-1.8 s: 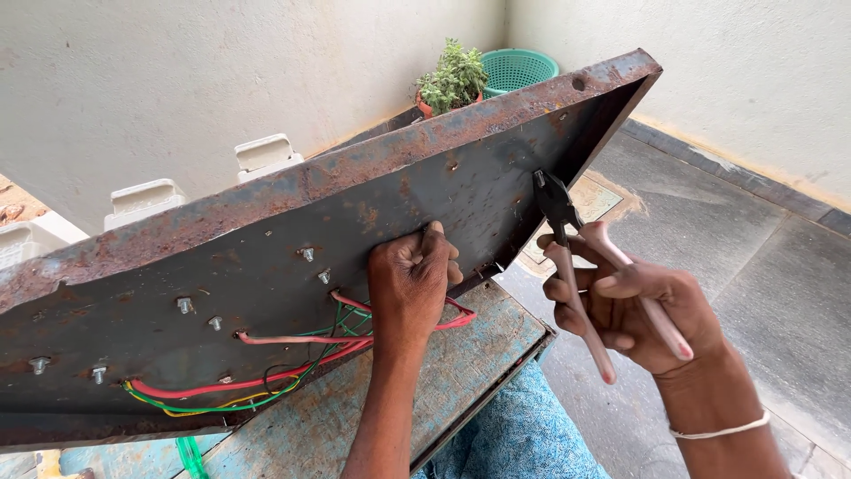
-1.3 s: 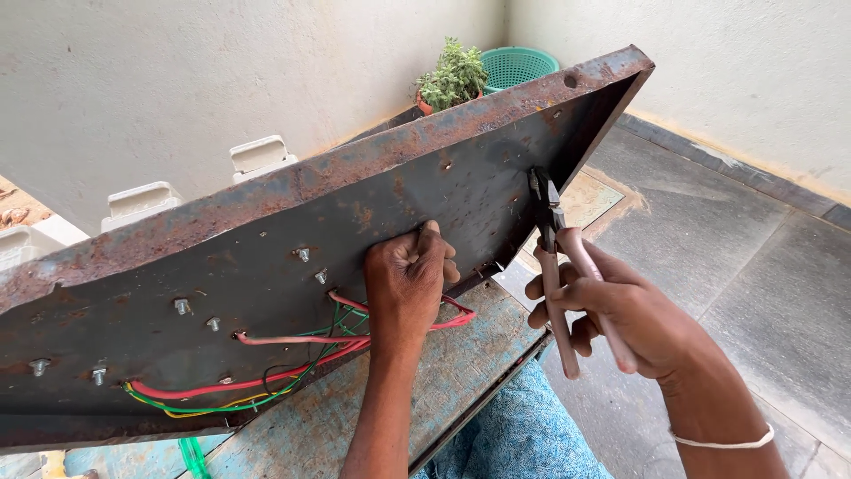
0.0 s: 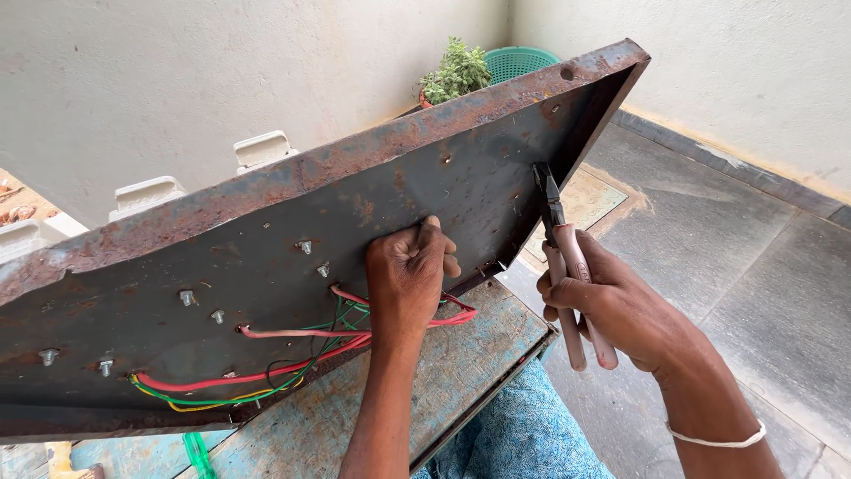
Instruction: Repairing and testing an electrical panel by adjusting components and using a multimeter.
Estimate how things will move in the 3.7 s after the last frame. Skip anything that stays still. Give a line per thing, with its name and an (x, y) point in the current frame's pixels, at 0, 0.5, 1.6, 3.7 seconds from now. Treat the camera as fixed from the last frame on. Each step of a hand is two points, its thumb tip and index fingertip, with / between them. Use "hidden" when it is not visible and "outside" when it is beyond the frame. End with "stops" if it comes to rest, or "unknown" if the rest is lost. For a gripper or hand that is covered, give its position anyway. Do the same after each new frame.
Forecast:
rusty metal electrical panel: (332, 255) (327, 255) (293, 263) hidden
pink-handled pliers: (564, 253) (570, 253) (484, 307) hidden
left hand: (436, 219)/(454, 254) (435, 221)/(452, 254) (373, 213)/(330, 168) unknown
right hand: (542, 282)/(553, 248) (591, 281)/(550, 246) (481, 361)/(480, 313) (523, 420)/(506, 394)

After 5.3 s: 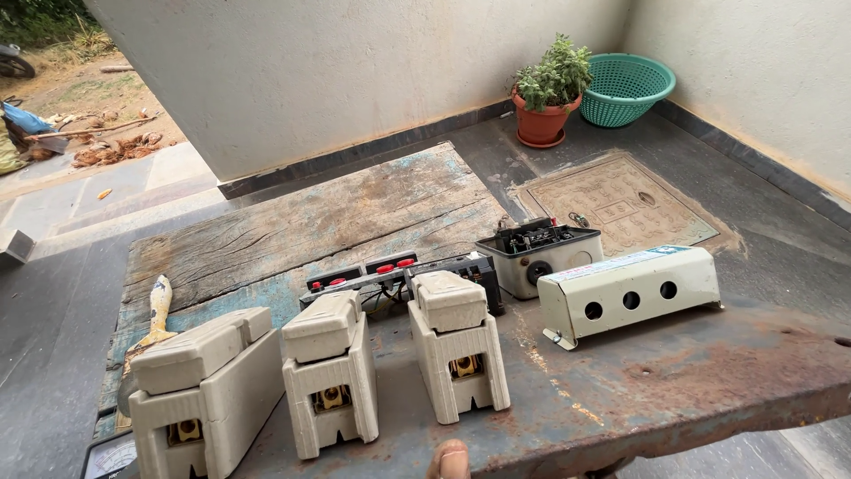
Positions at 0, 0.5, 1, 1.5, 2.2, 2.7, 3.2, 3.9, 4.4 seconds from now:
rusty metal electrical panel: hidden hidden (446, 390) (448, 418) (452, 408) (432, 394) (483, 428) outside outside
pink-handled pliers: hidden hidden outside (598, 389) (594, 375) (541, 315) (440, 405) outside outside

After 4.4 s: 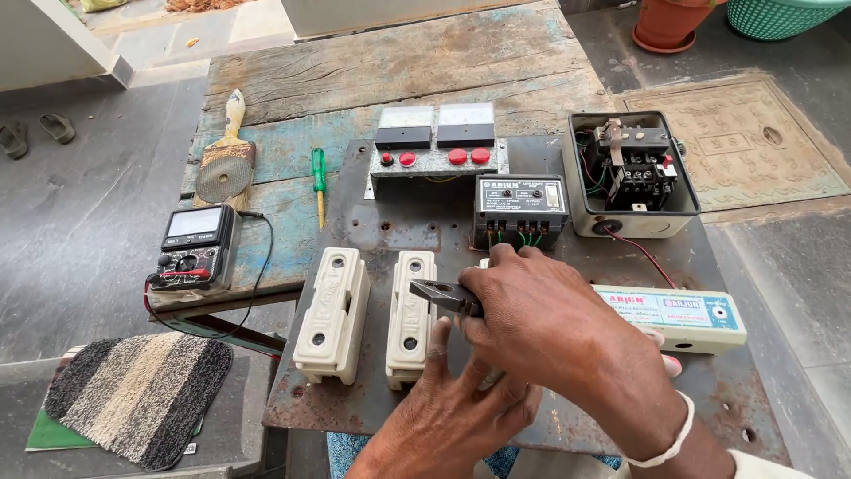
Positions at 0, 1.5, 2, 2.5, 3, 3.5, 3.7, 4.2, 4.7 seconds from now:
pink-handled pliers: (459, 301) (490, 201) (487, 226) (529, 227) (468, 154) (498, 121) (495, 138) (499, 147) (497, 133)
left hand: (490, 436)/(522, 391) (490, 265)/(495, 203) (470, 237)/(471, 181) (464, 235)/(454, 230) (485, 233)/(466, 237) (460, 250)/(461, 224) (476, 270)/(469, 238) (458, 254)/(467, 247) (451, 228)/(448, 211)
right hand: (474, 326)/(477, 295) (471, 214)/(497, 196) (463, 227)/(504, 263) (560, 259)/(580, 210) (445, 137)/(478, 107) (484, 115)/(512, 60) (481, 134)/(504, 86) (491, 144)/(518, 102) (495, 127)/(522, 64)

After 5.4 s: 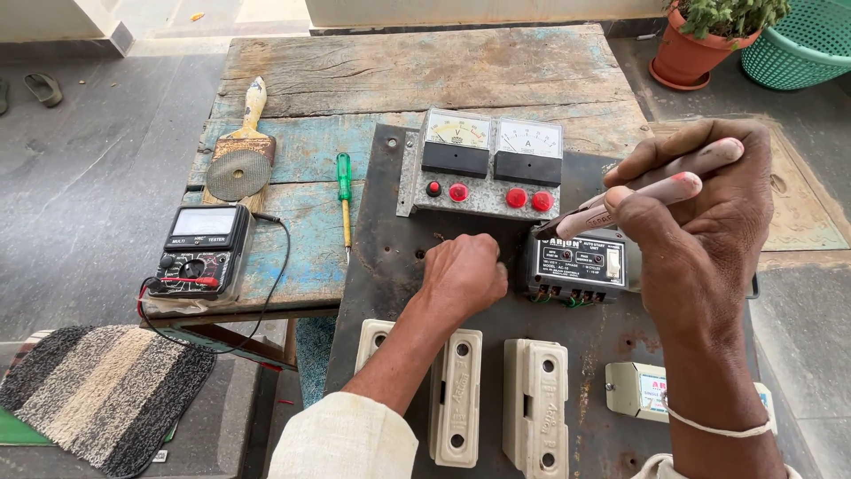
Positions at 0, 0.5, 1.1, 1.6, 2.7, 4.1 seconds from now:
pink-handled pliers: (625, 200) (542, 225) (524, 233) (485, 226) (418, 200) (408, 210)
left hand: (491, 272)/(484, 269) (451, 297)/(436, 275) (442, 301)/(430, 242) (481, 270)/(477, 222) (430, 216)/(424, 202) (429, 231)/(423, 192)
right hand: (625, 199)/(677, 143) (529, 223)/(554, 186) (511, 237)/(539, 197) (469, 232)/(489, 189) (439, 237)/(435, 166) (434, 249)/(433, 168)

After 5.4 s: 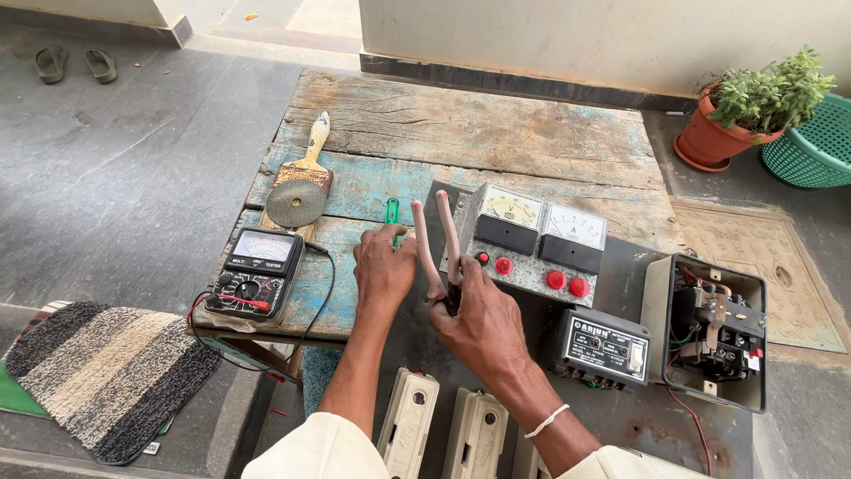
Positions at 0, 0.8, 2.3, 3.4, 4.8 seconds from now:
pink-handled pliers: (444, 273) (435, 258) (438, 272) stops
black analog multimeter: (255, 273) (255, 273) (249, 270) (258, 254) (659, 203)
red test probe: (245, 302) (245, 302) (245, 302) hidden (225, 296)
left hand: (416, 234)/(412, 230) (426, 254)/(415, 201) (319, 269)/(307, 229) (293, 281)/(253, 219) (399, 260)/(398, 265)
right hand: (438, 301)/(462, 264) (429, 328)/(440, 278) (435, 300)/(448, 260) (348, 326)/(342, 281) (688, 217)/(667, 200)

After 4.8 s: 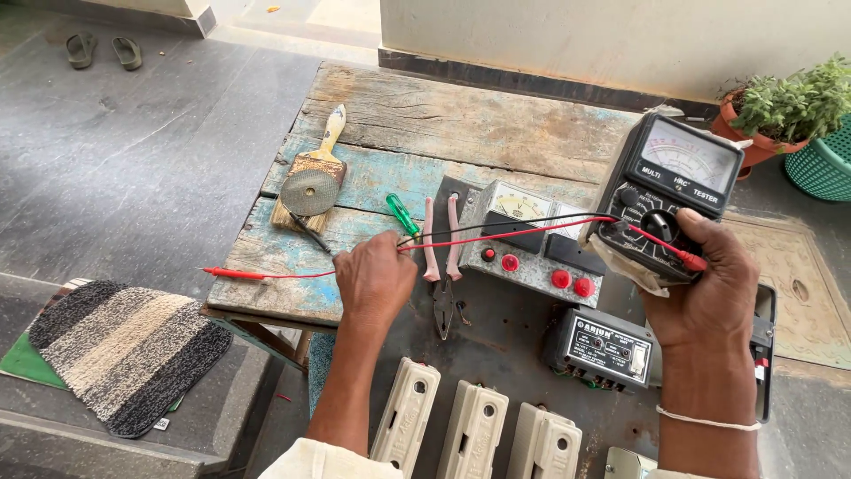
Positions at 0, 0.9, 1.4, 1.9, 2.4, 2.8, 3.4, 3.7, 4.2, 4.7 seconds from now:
black analog multimeter: (665, 200) (587, 262) (604, 263) (634, 246) stops
red test probe: (235, 274) (353, 300) (353, 300) (404, 336) (383, 308) (502, 233) (617, 281) (651, 266) (679, 270) (668, 251)
black test probe: (311, 234) (389, 294) (389, 294) (433, 285) (475, 277) (621, 281) (652, 278) (732, 283) (737, 302) outside
left hand: (406, 250)/(404, 255) (542, 259)/(536, 262) (543, 267)/(534, 248) (582, 245)/(599, 216) (512, 303)/(504, 312) (578, 286)/(607, 263) (629, 256)/(641, 244) (653, 278)/(717, 232) (674, 270)/(708, 217) (698, 248)/(700, 238)
right hand: (695, 216)/(676, 199) (599, 273)/(602, 252) (620, 276)/(638, 267) (540, 332)/(523, 349) (708, 236)/(666, 240) (619, 290)/(661, 253) (655, 300)/(669, 252) outside/(718, 262) (738, 327)/(735, 284) outside

